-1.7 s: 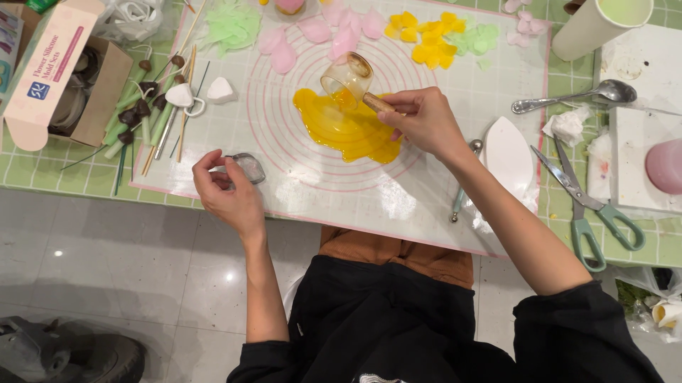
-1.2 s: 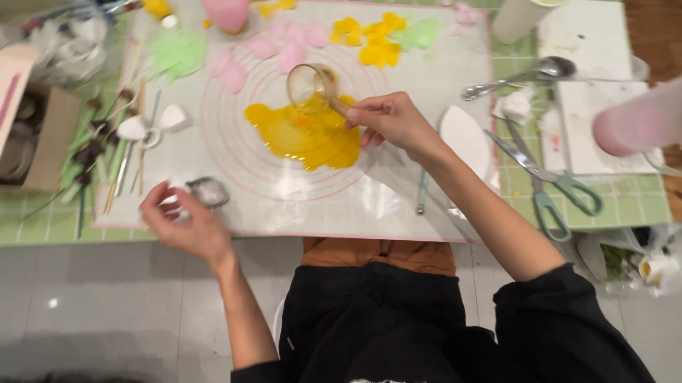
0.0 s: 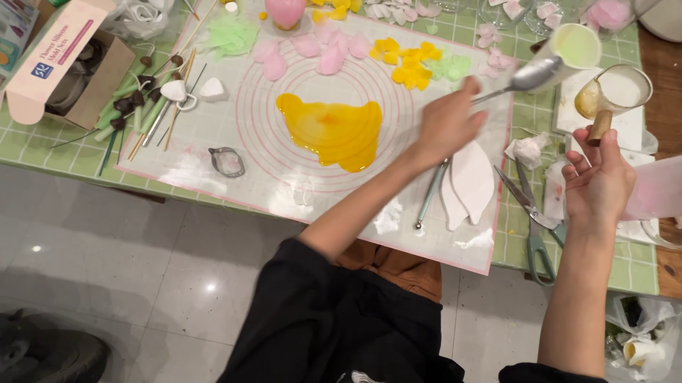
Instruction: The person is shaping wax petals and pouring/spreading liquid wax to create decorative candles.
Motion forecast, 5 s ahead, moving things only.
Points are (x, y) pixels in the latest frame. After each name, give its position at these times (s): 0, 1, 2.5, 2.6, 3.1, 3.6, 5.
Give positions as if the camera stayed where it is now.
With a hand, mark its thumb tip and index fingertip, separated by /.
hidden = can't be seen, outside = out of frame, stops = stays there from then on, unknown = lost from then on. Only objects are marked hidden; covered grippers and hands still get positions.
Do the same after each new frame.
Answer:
small glass cup with wooden handle: (612, 95) (506, 101) (490, 109) stops
metal spoon: (516, 84) (330, 136) (350, 132) (365, 126) (290, 108) (316, 116) (372, 143)
left hand: (474, 112)/(472, 97) (307, 147)/(303, 145) (327, 141)/(325, 139) (342, 135)/(340, 134) (271, 124)/(270, 122) (293, 127)/(293, 126) (347, 149)/(345, 148)
right hand: (614, 133)/(591, 132) (514, 140)/(498, 137) (502, 146)/(487, 146) stops

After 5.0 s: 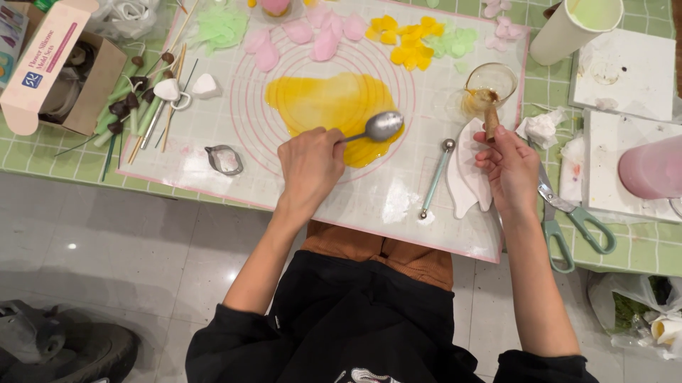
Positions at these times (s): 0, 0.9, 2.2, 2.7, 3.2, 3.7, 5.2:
metal spoon: (363, 135) (342, 170) (325, 138) (293, 120) (326, 107) (329, 105) (371, 141)
left hand: (340, 143)/(338, 142) (315, 181)/(314, 176) (301, 153)/(300, 147) (276, 135)/(273, 132) (309, 119)/(308, 118) (313, 116)/(310, 118) (346, 150)/(343, 150)

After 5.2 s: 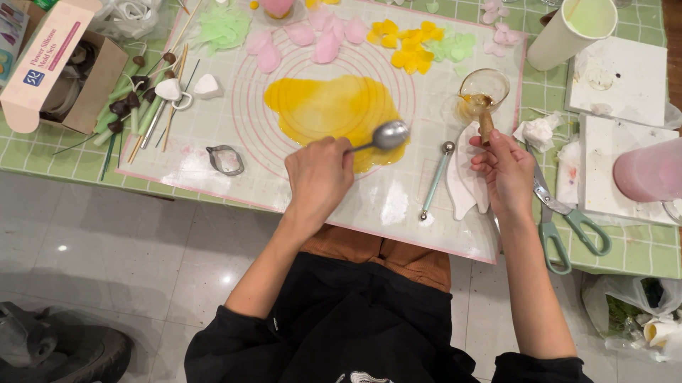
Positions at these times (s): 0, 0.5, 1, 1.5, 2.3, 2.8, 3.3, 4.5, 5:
metal spoon: (371, 145) (357, 143) (345, 131) (352, 153) (323, 166) (333, 156) (332, 155) (306, 104) (349, 122)
left hand: (346, 154)/(344, 153) (336, 157)/(334, 156) (326, 148)/(323, 146) (331, 168)/(329, 165) (299, 179)/(297, 175) (310, 169)/(308, 166) (305, 165)/(303, 161) (288, 114)/(286, 113) (327, 127)/(325, 129)

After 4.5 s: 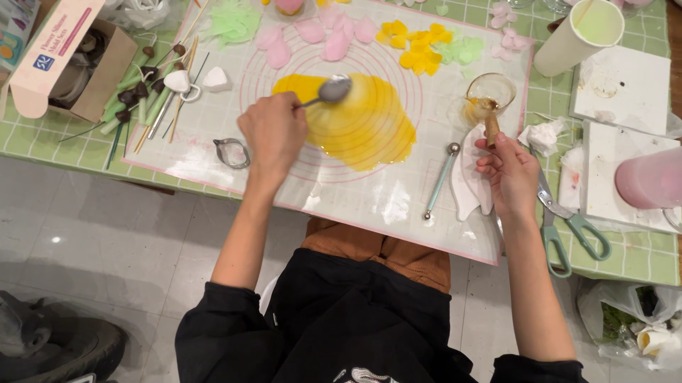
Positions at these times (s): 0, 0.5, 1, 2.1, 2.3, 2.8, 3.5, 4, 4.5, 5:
small glass cup with wooden handle: (488, 99) (487, 101) (486, 99) (487, 100) (487, 99) (488, 99) (495, 96) (584, 87) (598, 89) (483, 96)
metal spoon: (317, 100) (358, 120) (334, 101) (302, 138) (281, 122) (328, 165) (349, 128) (365, 122) (365, 116) (350, 110)
left hand: (299, 109)/(297, 108) (337, 123)/(334, 125) (316, 107)/(313, 111) (282, 154)/(280, 148) (260, 142)/(255, 136) (300, 173)/(298, 169) (316, 142)/(316, 136) (330, 137)/(339, 130) (331, 130)/(337, 128) (320, 129)/(321, 123)
right hand: (503, 137)/(487, 138) (503, 137)/(487, 138) (502, 137)/(486, 136) (502, 139)/(487, 138) (502, 138)/(487, 137) (503, 138)/(488, 137) (511, 135)/(494, 134) (592, 125)/(570, 123) (594, 131)/(576, 129) (505, 142)/(495, 132)

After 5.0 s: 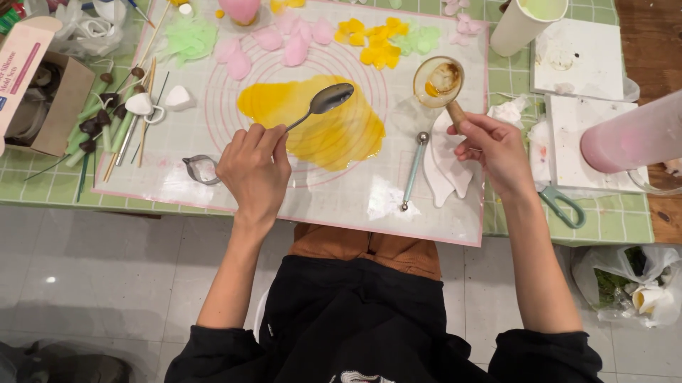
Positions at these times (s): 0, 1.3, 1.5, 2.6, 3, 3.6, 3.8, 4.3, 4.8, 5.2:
small glass cup with wooden handle: (439, 83) (368, 91) (368, 91) (379, 92) (518, 59) (595, 69) (597, 65) (610, 65) stops
metal spoon: (309, 113) (284, 125) (285, 125) (294, 125) (314, 122) (456, 112) (475, 109) (524, 114) (484, 115) (520, 89)
left hand: (282, 135)/(282, 129) (261, 147)/(260, 142) (262, 147)/(260, 142) (272, 146)/(268, 141) (292, 144)/(290, 139) (420, 127)/(423, 138) (442, 122)/(444, 131) (488, 127)/(508, 116) (463, 135)/(476, 124) (488, 105)/(498, 102)
right hand: (466, 125)/(456, 116) (402, 127)/(399, 113) (400, 127)/(397, 113) (414, 127)/(408, 116) (532, 106)/(513, 105) (594, 97)/(572, 96) (586, 98)/(579, 95) (532, 133)/(546, 124) (523, 135)/(536, 132) (523, 131)/(531, 128)

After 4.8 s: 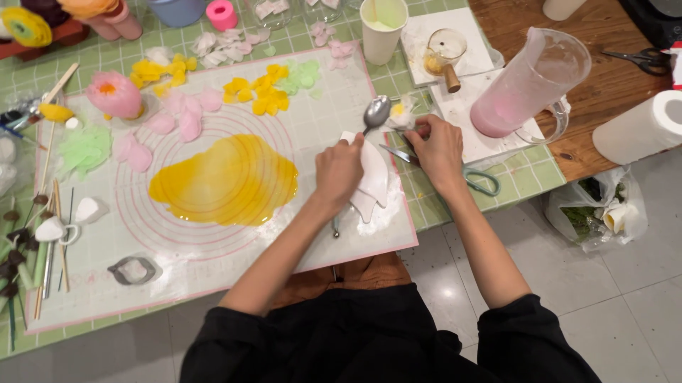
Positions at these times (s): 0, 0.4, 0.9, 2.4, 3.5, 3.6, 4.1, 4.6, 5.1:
metal spoon: (367, 129) (380, 99) (396, 124) (389, 117) (407, 127) (382, 121) (393, 129) (389, 122) (385, 138)
crumpled white tissue: (399, 113) (399, 115) (401, 125) (416, 106) (429, 101) (432, 101) (412, 97) (407, 109) (430, 81)
left hand: (356, 152)/(364, 138) (359, 122)/(368, 116) (380, 146)/(387, 136) (365, 142)/(372, 133) (383, 163)/(391, 149) (368, 156)/(376, 142) (382, 164)/(387, 152) (379, 160)/(384, 147) (367, 171)/(376, 160)
right hand: (408, 133)/(419, 125) (407, 129)/(413, 124) (409, 130)/(414, 127) (421, 121)/(427, 124) (436, 96)/(434, 93) (443, 98)/(441, 95) (410, 97)/(419, 102) (409, 110)/(417, 116) (432, 77)/(438, 81)

